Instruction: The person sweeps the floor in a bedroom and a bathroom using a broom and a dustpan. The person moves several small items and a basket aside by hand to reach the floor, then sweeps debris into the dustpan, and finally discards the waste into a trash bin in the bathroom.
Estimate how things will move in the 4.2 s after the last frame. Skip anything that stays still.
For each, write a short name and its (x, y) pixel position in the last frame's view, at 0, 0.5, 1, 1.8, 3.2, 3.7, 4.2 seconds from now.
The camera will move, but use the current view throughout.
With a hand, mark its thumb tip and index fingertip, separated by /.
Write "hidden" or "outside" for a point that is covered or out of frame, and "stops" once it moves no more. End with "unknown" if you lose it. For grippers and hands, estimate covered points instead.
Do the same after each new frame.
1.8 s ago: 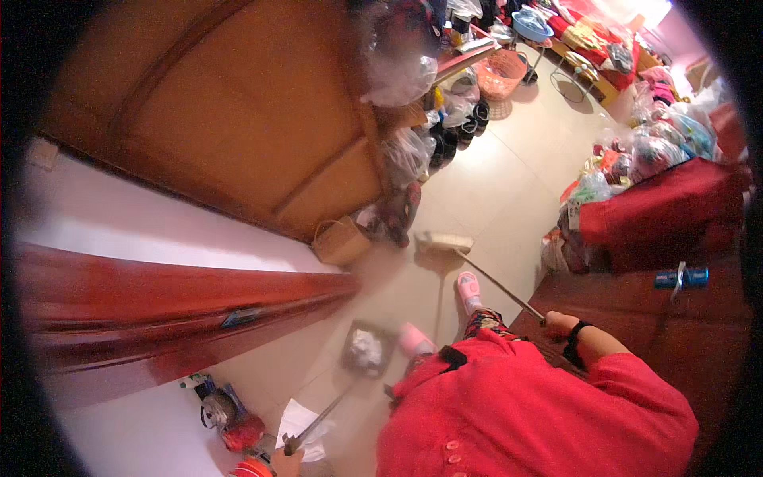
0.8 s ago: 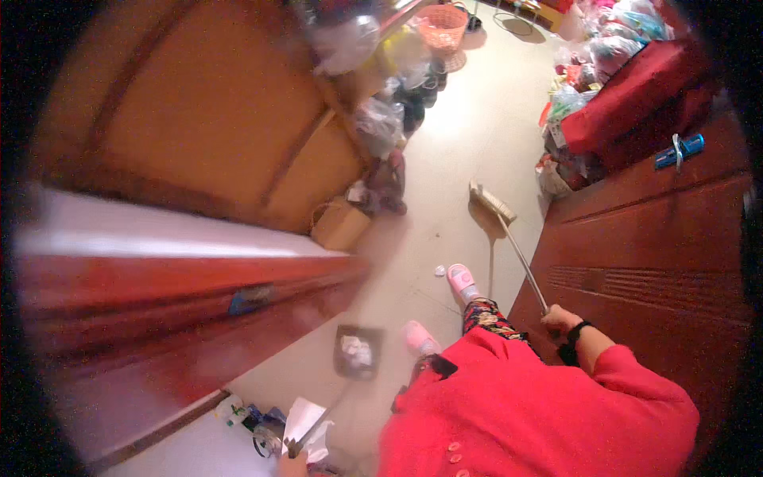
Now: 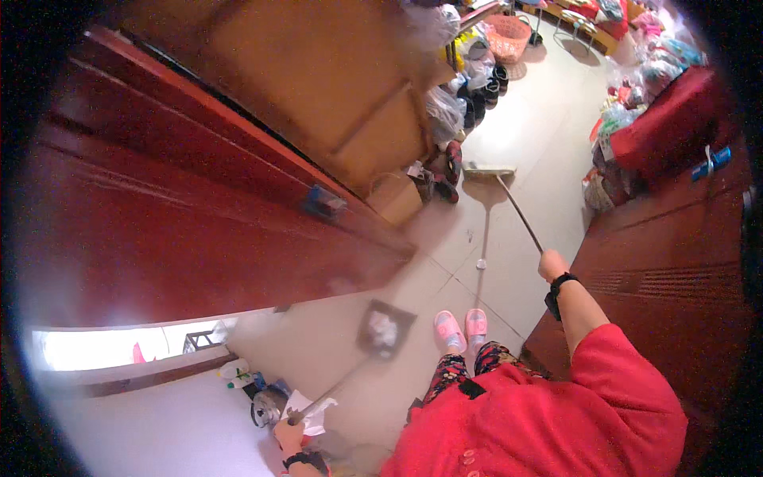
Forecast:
long-handled broom: (494, 172) (478, 243) (428, 239) (476, 259) (470, 261) (366, 350) (327, 338)
brown long-handled dustpan: (385, 330) (378, 343) (364, 356) (364, 358) (353, 362) (349, 368) (336, 388)
white tissue sheet: (310, 413) (317, 408) (309, 405) (306, 406) (289, 409) (290, 407) (301, 440)
bunch of crumpled paper scraps: (383, 328) (375, 340) (361, 354) (361, 355) (352, 362) (347, 368) (334, 388)
left hand: (301, 417)/(293, 417) (305, 419)/(296, 415) (304, 415)/(297, 415) (308, 415)/(300, 413) (285, 413)/(281, 411) (287, 415)/(282, 412) (296, 455)/(291, 452)
right hand: (548, 264)/(548, 267) (565, 328)/(572, 325) (515, 330)/(519, 329) (537, 385)/(541, 386) (540, 363)/(538, 363) (494, 400)/(501, 402) (460, 390)/(469, 384)

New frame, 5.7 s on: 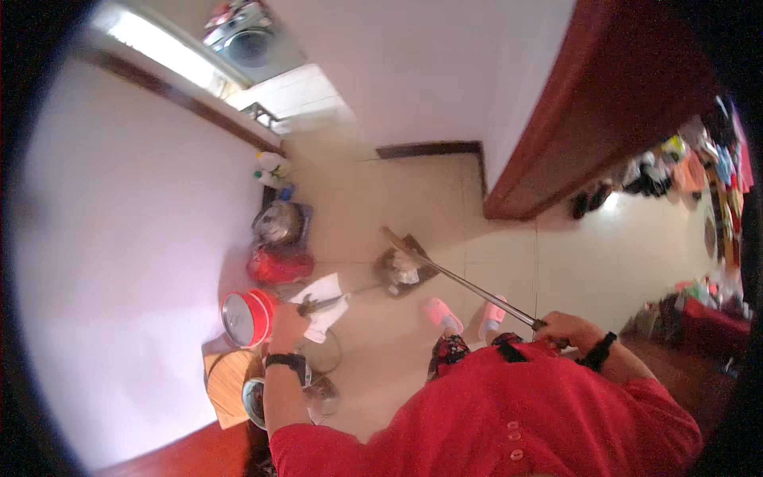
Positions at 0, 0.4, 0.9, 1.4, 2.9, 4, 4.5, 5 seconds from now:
long-handled broom: (405, 248) (363, 176) (357, 272) (370, 250) (437, 252) hidden hidden hidden
brown long-handled dustpan: (405, 267) (372, 287) (350, 303) (368, 310) (434, 312) hidden (377, 315) (377, 315)
white tissue sheet: (322, 305) (321, 360) (317, 374) (324, 387) (349, 339) (529, 260) (574, 255) (563, 236)
bunch of crumpled paper scraps: (404, 268) (369, 287) (347, 304) (366, 311) (434, 312) hidden hidden hidden
left hand: (302, 316)/(295, 310) (305, 383)/(300, 378) (304, 383)/(301, 383) (324, 404)/(318, 400) (352, 333)/(343, 327) (525, 262)/(518, 253) (569, 248)/(566, 240) (568, 248)/(564, 239)
right hand: (540, 336)/(548, 338) (461, 232)/(467, 236) (486, 293)/(493, 293) (533, 273)/(539, 269) (532, 296)/(535, 297) (632, 291)/(633, 297) (607, 233)/(607, 235) (593, 204)/(594, 203)

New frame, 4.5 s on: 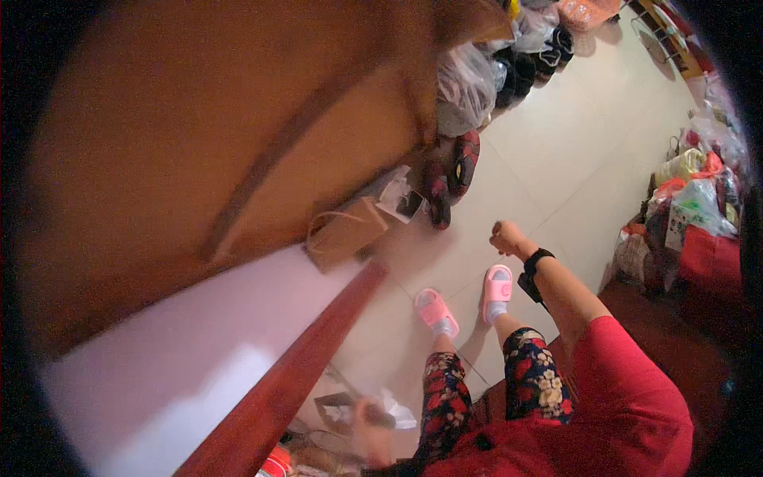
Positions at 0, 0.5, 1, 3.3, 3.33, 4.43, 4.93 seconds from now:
long-handled broom: hidden hidden hidden (299, 445) (297, 451) (264, 469) (244, 472)
white tissue sheet: (391, 409) (396, 342) (397, 334) (380, 457) (368, 460) outside outside
red and black shoe: (464, 161) (465, 162) (465, 188) (390, 367) (390, 367) hidden hidden
left hand: (380, 405)/(371, 396) (395, 379)/(383, 371) (396, 372)/(385, 364) (351, 455)/(345, 447) (350, 458)/(343, 450) outside outside
right hand: (490, 241)/(493, 239) (450, 195)/(453, 187) (452, 213)/(456, 217) (358, 456)/(371, 445) (349, 458)/(364, 449) outside outside

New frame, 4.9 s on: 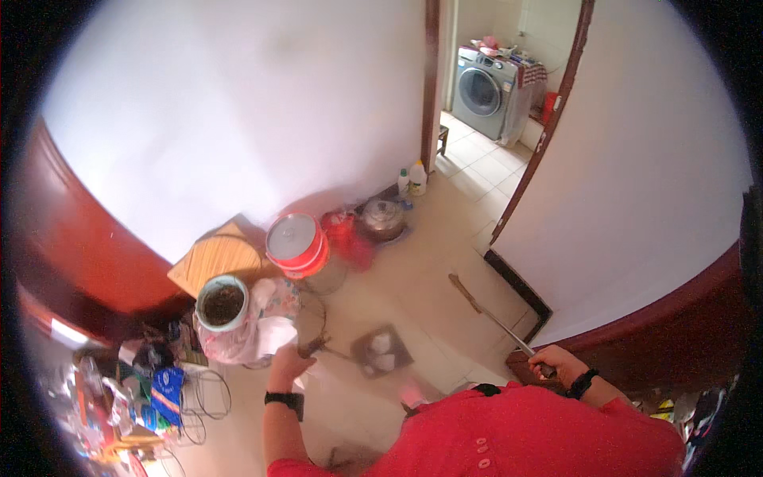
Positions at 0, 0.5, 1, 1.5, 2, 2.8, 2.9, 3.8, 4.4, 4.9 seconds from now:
long-handled broom: (467, 295) (476, 239) (485, 146) (483, 106) (474, 108) (505, 123) (508, 126) (521, 126) (540, 131) (520, 121)
brown long-handled dustpan: (381, 352) (397, 305) (439, 229) (465, 190) (474, 173) (499, 180) (504, 181) (505, 166) (510, 150) (512, 145)
white tissue sheet: (279, 337) (315, 300) (418, 238) (438, 175) (448, 145) (488, 145) (493, 147) (491, 141) (510, 128) (506, 120)
bunch of crumpled paper scraps: (381, 352) (396, 305) (440, 228) (465, 188) (472, 172) (500, 178) (503, 179) (506, 165) (510, 149) (512, 143)
left hand: (314, 358)/(302, 351) (345, 313)/(331, 312) (408, 216)/(394, 219) (433, 162)/(423, 161) (449, 140)/(439, 140) (491, 150)/(484, 148) (496, 152)/(489, 150) (492, 143)/(485, 141) (507, 121)/(502, 120) (503, 116)/(499, 117)
right hand: (532, 362)/(534, 365) (536, 326)/(536, 328) (531, 226)/(532, 229) (515, 159)/(508, 159) (490, 145)/(493, 146) (519, 153)/(521, 154) (518, 154)/(520, 155) (539, 152)/(541, 153) (551, 165)/(551, 166) (558, 158)/(559, 159)

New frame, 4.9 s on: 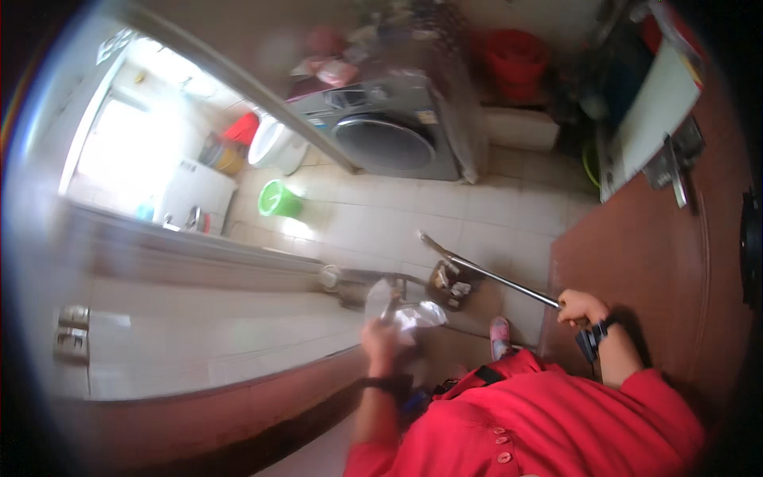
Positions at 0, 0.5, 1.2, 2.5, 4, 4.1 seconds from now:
long-handled broom: (438, 248) (360, 197) (294, 175) (248, 166) (236, 179) (237, 177)
brown long-handled dustpan: (454, 283) (396, 240) (301, 207) (314, 237) stops
white tissue sheet: (405, 311) (400, 303) (342, 264) (226, 253) (240, 199) (242, 197)
green plastic waste basket: (279, 200) (279, 200) (279, 200) (279, 200) (296, 167) (298, 165)
bunch of crumpled paper scraps: (452, 281) (432, 236) (352, 231) (312, 237) stops
left hand: (394, 319)/(388, 320) (359, 300)/(355, 302) (289, 247)/(290, 254) (194, 219)/(193, 221) (202, 189)/(203, 186) (204, 188)/(204, 184)
right hand: (561, 318)/(564, 315) (533, 256)/(537, 248) (418, 183)/(422, 179) (286, 144)/(287, 141) (253, 178)/(253, 174) (254, 176)/(255, 172)

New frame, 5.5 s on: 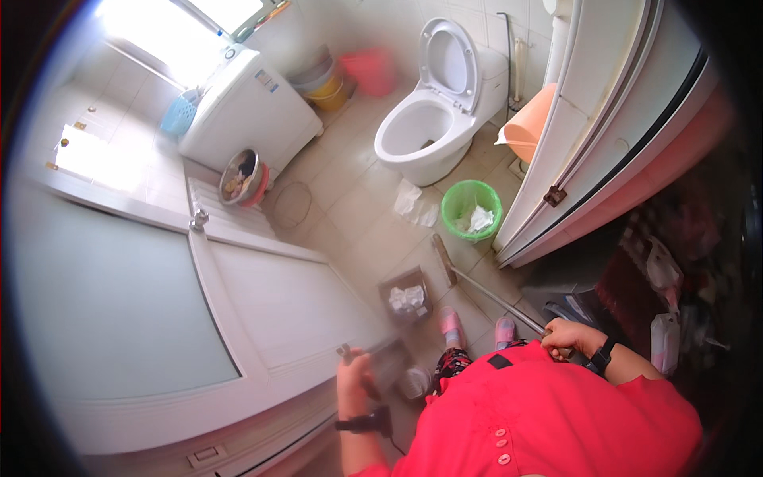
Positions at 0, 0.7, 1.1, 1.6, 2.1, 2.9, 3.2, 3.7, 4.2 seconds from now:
long-handled broom: (445, 260) (473, 303) (502, 311) (508, 316) (490, 322) (463, 249) (443, 226) (383, 198) (395, 213)
brown long-handled dustpan: (407, 297) (409, 204) (449, 188) (450, 188) (429, 186) (385, 263) (395, 277) (391, 286) (390, 286)
bunch of crumpled paper scraps: (407, 298) (409, 210) (456, 198) (475, 202) stops
left hand: (364, 353)/(359, 347) (386, 399)/(381, 389) (460, 365)/(466, 365) (476, 381)/(477, 379) (482, 390)/(485, 383) (391, 385)/(380, 376) (364, 359)/(359, 350) (338, 333)/(331, 326) (338, 338)/(331, 332)
right hand: (545, 343)/(546, 345) (545, 381)/(547, 382) (564, 386)/(564, 387) (576, 383)/(577, 385) (572, 381)/(574, 383) (538, 336)/(541, 338) (512, 313)/(516, 313) (463, 259)/(465, 257) (486, 284)/(488, 278)

